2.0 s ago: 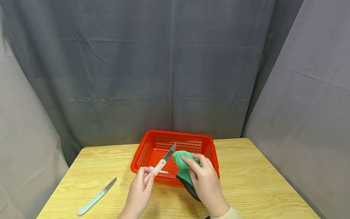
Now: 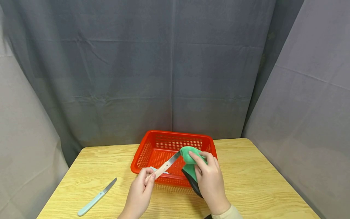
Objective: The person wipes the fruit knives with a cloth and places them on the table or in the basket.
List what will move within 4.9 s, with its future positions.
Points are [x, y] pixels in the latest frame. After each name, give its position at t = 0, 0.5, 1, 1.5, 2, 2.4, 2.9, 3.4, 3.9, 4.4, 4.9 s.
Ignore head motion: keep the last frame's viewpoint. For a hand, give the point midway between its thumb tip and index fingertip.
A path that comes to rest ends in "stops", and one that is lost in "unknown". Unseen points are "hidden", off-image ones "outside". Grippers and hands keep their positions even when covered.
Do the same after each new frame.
green and black cloth: [190, 164] [184, 168] [181, 171] [182, 170] [185, 168] [188, 165] [187, 166] [181, 170] [181, 171] [186, 168] [188, 166]
right hand: [198, 158] [190, 162] [186, 164] [187, 164] [191, 161] [195, 158] [193, 159] [187, 164] [187, 165] [191, 161] [194, 159]

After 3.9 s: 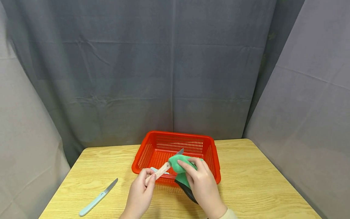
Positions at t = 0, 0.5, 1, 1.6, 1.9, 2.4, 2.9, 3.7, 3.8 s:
pink-handled fruit knife: [166, 167] [167, 167] [167, 167] [168, 166] [167, 167] [165, 165] [164, 160] [168, 164] [168, 164]
green and black cloth: [182, 172] [186, 169] [189, 167] [194, 163] [193, 164] [192, 164] [190, 166] stops
left hand: [162, 173] [162, 173] [163, 174] [162, 173] [162, 173] [161, 169] [160, 161] [166, 162] [166, 163]
right hand: [187, 165] [192, 162] [195, 160] [202, 156] [201, 157] [200, 157] [197, 159] stops

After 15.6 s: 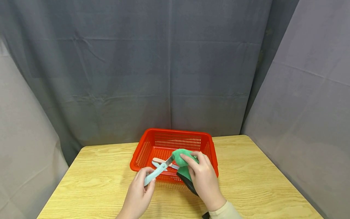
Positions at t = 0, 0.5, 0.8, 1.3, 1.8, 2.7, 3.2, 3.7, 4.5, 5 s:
green and black cloth: [184, 166] [186, 163] [183, 165] [179, 169] [178, 171] [186, 165] [185, 165] [179, 169] stops
right hand: [190, 158] [192, 156] [190, 158] [184, 162] [183, 164] [193, 157] [191, 158] [186, 162] stops

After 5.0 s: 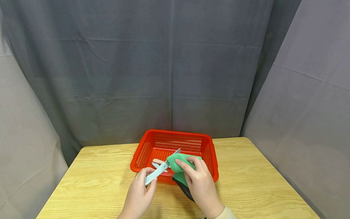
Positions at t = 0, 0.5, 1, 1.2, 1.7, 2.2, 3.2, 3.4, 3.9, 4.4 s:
green and black cloth: [179, 171] [179, 171] [180, 170] [182, 169] [187, 166] [188, 164] [179, 171] [178, 172] [179, 172] [182, 168]
right hand: [185, 164] [184, 165] [186, 164] [188, 161] [194, 158] [195, 157] [185, 165] [184, 165] [184, 165] [188, 161]

